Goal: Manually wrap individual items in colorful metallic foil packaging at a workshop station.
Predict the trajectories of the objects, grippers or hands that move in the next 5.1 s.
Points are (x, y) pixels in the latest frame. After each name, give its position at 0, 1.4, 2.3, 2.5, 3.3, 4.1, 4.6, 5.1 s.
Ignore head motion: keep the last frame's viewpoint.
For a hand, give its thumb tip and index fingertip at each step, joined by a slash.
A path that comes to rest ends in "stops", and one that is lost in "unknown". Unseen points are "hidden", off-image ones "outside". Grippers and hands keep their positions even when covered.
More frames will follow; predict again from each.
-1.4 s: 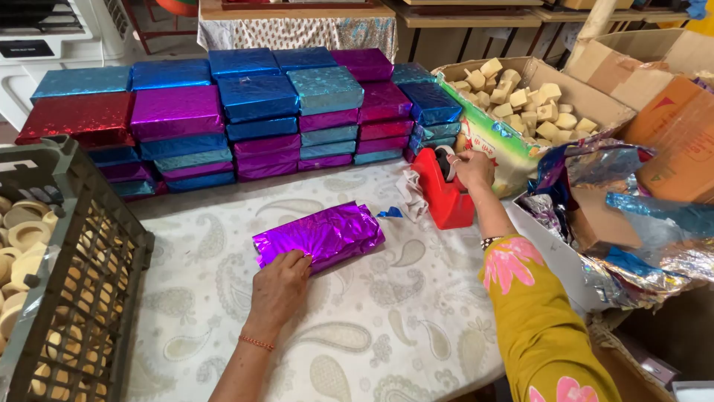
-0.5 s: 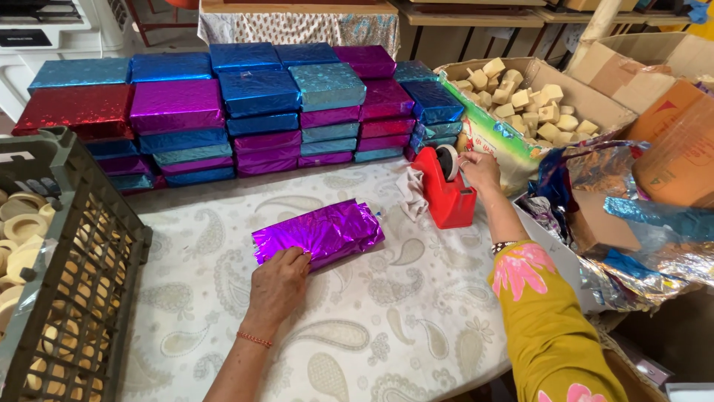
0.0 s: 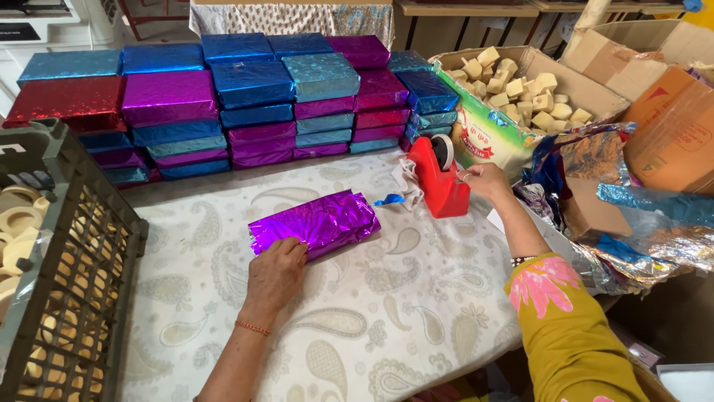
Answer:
right hand: (460, 175)/(465, 177) (462, 172)/(462, 166) (463, 186)/(468, 181) (463, 190)/(467, 185) (465, 188)/(463, 192) (463, 191)/(463, 195) (427, 209)/(424, 208) (333, 238)/(333, 243)

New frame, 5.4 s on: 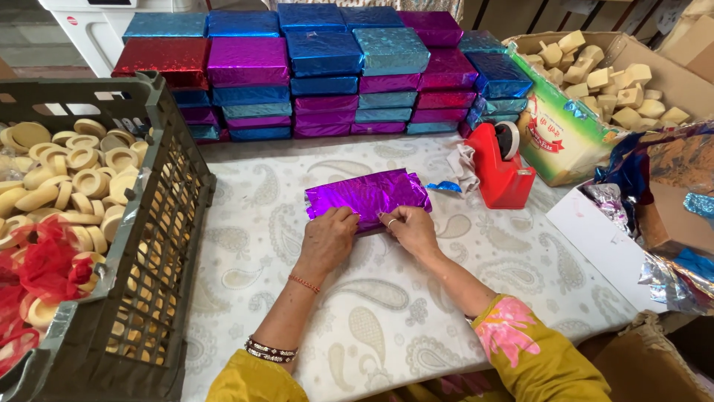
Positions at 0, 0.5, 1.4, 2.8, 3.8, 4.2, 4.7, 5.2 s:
right hand: (381, 216)/(385, 225) (385, 222)/(395, 227) (387, 219)/(382, 210) (415, 203)/(413, 188) (383, 233)/(365, 212) (388, 217)/(383, 205) (448, 191)/(447, 182) (529, 165)/(533, 164)

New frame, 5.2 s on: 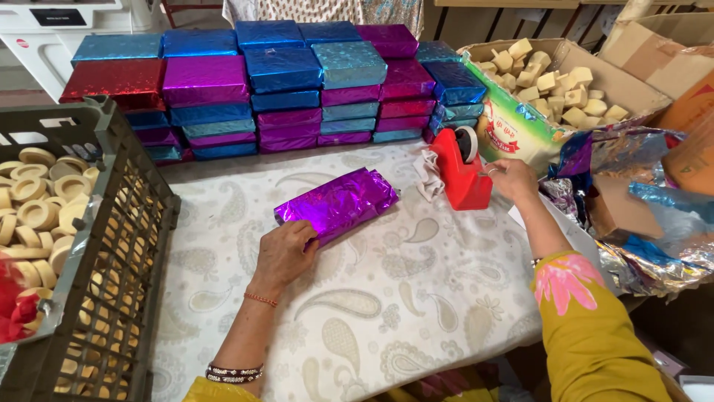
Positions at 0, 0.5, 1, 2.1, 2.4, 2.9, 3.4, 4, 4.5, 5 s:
right hand: (488, 166)/(492, 165) (483, 164)/(482, 165) (488, 167)/(488, 164) (490, 172)/(487, 183) (488, 179)/(486, 183) (487, 185)/(485, 185) (451, 198)/(448, 200) (326, 228)/(328, 238) (328, 231)/(333, 241) (330, 235)/(337, 244)

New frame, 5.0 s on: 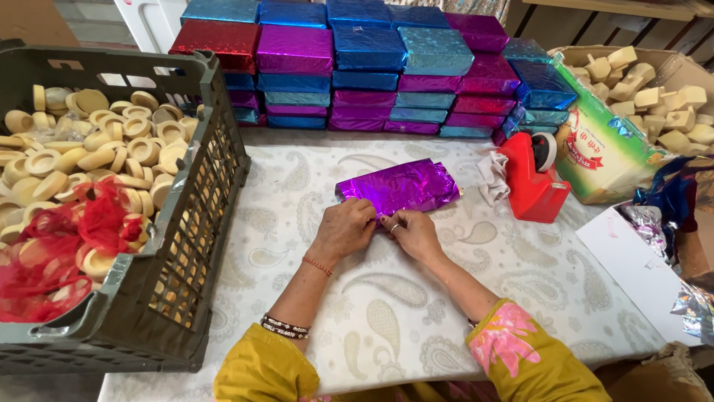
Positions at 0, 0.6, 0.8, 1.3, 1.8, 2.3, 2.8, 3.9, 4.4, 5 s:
purple foil-wrapped box: (397, 190) (406, 189) (406, 191) (391, 192) (386, 190) (381, 188) (371, 184) (372, 184) (355, 174) (348, 160)
left hand: (373, 220)/(369, 219) (388, 221)/(383, 208) (395, 227)/(391, 189) (356, 214)/(356, 187) (367, 214)/(371, 193) (356, 207)/(362, 189) (355, 208)/(360, 186) (351, 207)/(355, 181) (347, 205)/(339, 174) (335, 185)/(327, 166)
right hand: (383, 218)/(388, 228) (446, 187)/(448, 197) (469, 182)/(468, 192) (455, 183)/(459, 177) (420, 205)/(419, 192) (438, 191)/(439, 181) (408, 213)/(402, 187) (435, 192)/(437, 176) (416, 199)/(415, 186) (415, 200)/(411, 191)

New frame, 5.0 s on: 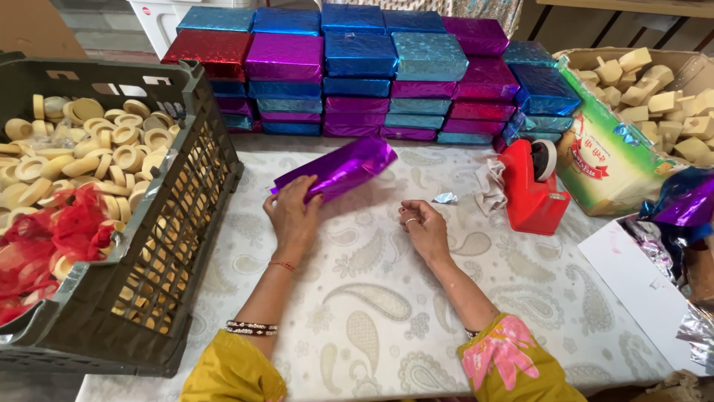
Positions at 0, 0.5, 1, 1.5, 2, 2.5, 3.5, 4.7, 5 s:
purple foil-wrapped box: (336, 172) (296, 157) (391, 190) (386, 207) (346, 177) (358, 183) (351, 184) (380, 223) (379, 223)
left hand: (321, 197)/(314, 177) (267, 176)/(273, 177) (353, 201)/(365, 201) (370, 218)/(375, 211) (353, 203)/(347, 196) (365, 211)/(359, 190) (352, 211)/(340, 187) (379, 243)/(368, 202) (379, 235)/(368, 208)
right hand: (406, 213)/(403, 204) (404, 214)/(400, 204) (402, 205)/(399, 195) (404, 206)/(395, 198) (360, 239)/(373, 205) (373, 225)/(388, 194) (397, 214)/(407, 179) (384, 238)/(403, 195) (386, 233)/(400, 194)

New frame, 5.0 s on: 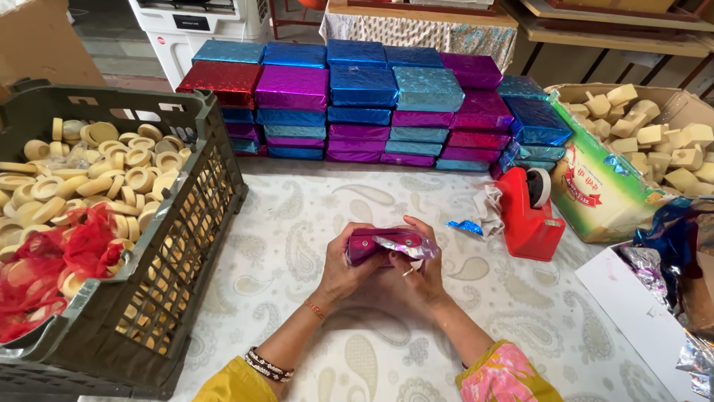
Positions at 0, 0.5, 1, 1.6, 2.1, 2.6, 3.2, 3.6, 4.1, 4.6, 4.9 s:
left hand: (385, 257)/(374, 231) (381, 247)/(376, 237) (377, 242)/(374, 232) (373, 238)/(369, 229) (411, 263)/(395, 232) (433, 237)/(418, 240) (387, 263)/(351, 229) (378, 236)/(365, 218) (381, 243)/(350, 226) (373, 249)/(367, 248) (376, 250)/(372, 246)
right hand: (391, 255)/(406, 218) (392, 244)/(399, 227) (394, 250)/(417, 215) (390, 245)/(403, 217) (396, 249)/(402, 229) (409, 239)/(402, 221) (392, 246)/(401, 219) (391, 243)/(400, 219) stops

